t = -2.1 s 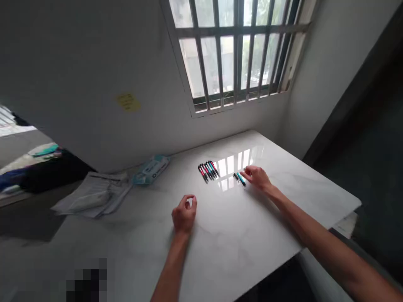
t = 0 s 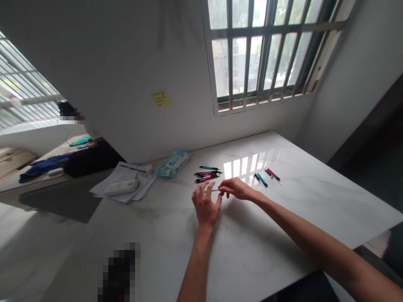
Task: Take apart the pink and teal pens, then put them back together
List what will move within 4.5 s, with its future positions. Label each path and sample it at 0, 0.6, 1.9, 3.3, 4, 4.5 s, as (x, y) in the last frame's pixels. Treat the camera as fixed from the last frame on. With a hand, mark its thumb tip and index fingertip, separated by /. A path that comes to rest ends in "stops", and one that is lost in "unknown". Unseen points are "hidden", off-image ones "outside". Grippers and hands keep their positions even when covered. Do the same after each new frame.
silver pen barrel: (212, 190) (227, 197) (219, 193) (230, 201) stops
black pen grip: hidden (232, 191) (221, 184) (230, 192) (233, 192) (234, 191)
small silver pen tip: hidden (235, 186) (242, 179) stops
left hand: (217, 192)/(215, 183) (229, 195)/(233, 194) (222, 190)/(225, 195) (238, 204)/(230, 206) stops
right hand: (218, 189)/(219, 192) (232, 185)/(241, 191) (237, 186)/(237, 180) (231, 198)/(224, 186) (235, 197)/(225, 187) (235, 196)/(226, 177)

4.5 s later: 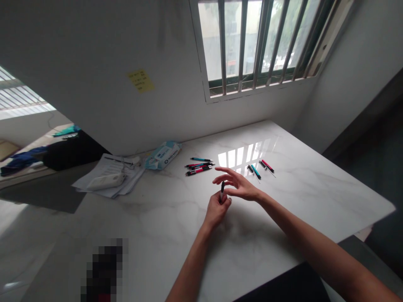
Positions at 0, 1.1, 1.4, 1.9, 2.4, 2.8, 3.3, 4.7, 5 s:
silver pen barrel: (222, 197) (221, 198) (220, 195) (221, 195) (217, 195) (218, 193) (202, 192) (226, 172) (224, 171)
black pen grip: (223, 187) (221, 160) (238, 163) (236, 172) stops
left hand: (230, 199)/(221, 202) (231, 199)/(221, 202) (229, 198)/(220, 202) (230, 197)/(220, 202) (225, 195)/(220, 199) (225, 195)/(218, 199) (215, 185)/(212, 184) (229, 173)/(229, 174) (229, 171)/(228, 172)
right hand: (224, 193)/(215, 172) (223, 166)/(220, 150) (239, 166)/(235, 161) (238, 174)/(235, 168) (217, 188)/(216, 188) (219, 184)/(219, 184) (219, 190)/(218, 190) (237, 173)/(236, 171) (237, 174)/(236, 170)

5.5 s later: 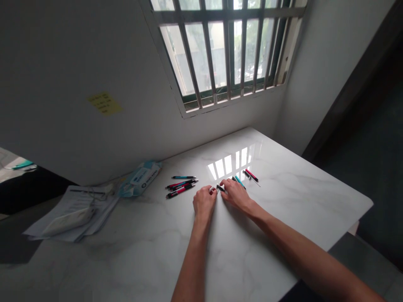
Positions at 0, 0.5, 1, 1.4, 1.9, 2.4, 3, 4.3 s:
silver pen barrel: (212, 190) (215, 192) (215, 191) (216, 189) (217, 190) (213, 188) (216, 187) (231, 172)
left hand: (215, 190)/(214, 194) (219, 192)/(217, 195) (219, 191)/(218, 193) (218, 190)/(218, 191) (218, 190)/(219, 189) (215, 189)/(215, 184) (218, 188)/(218, 188) (228, 179)/(227, 177)
right hand: (223, 190)/(221, 186) (224, 191)/(221, 187) (224, 191)/(222, 187) (224, 192)/(221, 185) (226, 191)/(221, 187) (225, 191)/(221, 186) (223, 190)/(221, 186) (234, 163)/(234, 163)

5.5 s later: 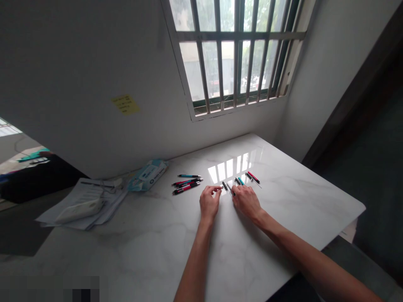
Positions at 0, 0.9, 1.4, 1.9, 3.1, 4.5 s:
teal-blue pen barrel: (186, 176) (186, 176) (183, 175) (187, 170) (219, 214) (217, 212)
black pen grip: hidden hidden hidden (194, 169) (223, 208) (219, 202)
small silver pen tip: hidden hidden hidden hidden (225, 203) (260, 192)
left hand: (220, 190)/(222, 189) (228, 194)/(229, 190) (198, 176)/(202, 173) (192, 171)/(193, 170) (222, 210)/(224, 210) (220, 208)/(223, 205)
right hand: (236, 196)/(234, 194) (232, 196)/(230, 194) (233, 192)/(229, 192) (231, 193)/(227, 193) (223, 202)/(226, 205) (261, 192)/(260, 190)

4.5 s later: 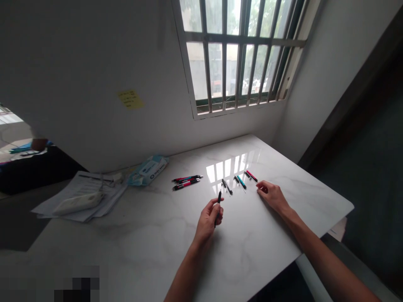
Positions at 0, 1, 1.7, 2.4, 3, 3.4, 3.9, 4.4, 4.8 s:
black pen grip: (219, 197) (213, 194) (215, 194) (214, 195) (229, 164) (267, 187) (262, 191) stops
thin pen refill: hidden hidden hidden hidden (217, 196) (220, 194) (222, 195) (225, 198) (233, 195)
left hand: (221, 203)/(223, 200) (217, 203)/(218, 200) (217, 203)/(219, 201) (217, 203)/(219, 201) (219, 204)/(220, 201) (222, 204)/(223, 201) (225, 205)/(225, 203) (228, 208)/(228, 205) (221, 205)/(223, 203)
right hand: (259, 190)/(257, 188) (214, 197)/(210, 192) (215, 199)/(210, 186) (213, 202)/(209, 186) (227, 172)/(228, 162) (268, 190)/(266, 185) (265, 194)/(262, 190) (227, 206)/(226, 203) (232, 195)/(232, 195)

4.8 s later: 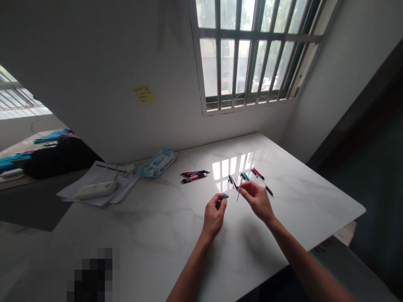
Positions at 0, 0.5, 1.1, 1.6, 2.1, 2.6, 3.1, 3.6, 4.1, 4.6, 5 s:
teal-blue pen barrel: (224, 197) (210, 197) (243, 201) (257, 194) (266, 192) (262, 188) (261, 189) (264, 188) (266, 194) (277, 195) (282, 179)
thin pen refill: (239, 190) (238, 202) (278, 192) hidden hidden hidden hidden hidden hidden hidden (281, 196)
left hand: (227, 198)/(229, 197) (220, 193)/(218, 194) (249, 202)/(250, 202) (262, 193)/(262, 191) (266, 194)/(269, 192) (263, 189)/(262, 188) (262, 190)/(262, 190) (267, 188)/(266, 188) (268, 183)/(268, 180) (279, 201)/(275, 199) (274, 198)/(268, 198)
right hand: (238, 189)/(239, 190) (243, 206)/(241, 205) (280, 188)/(276, 187) (278, 189)/(272, 189) (277, 190)/(271, 189) (277, 190)/(271, 189) (277, 189)/(272, 189) (277, 189)/(271, 188) (265, 201)/(267, 198) (281, 186)/(277, 183) (288, 184)/(290, 185)

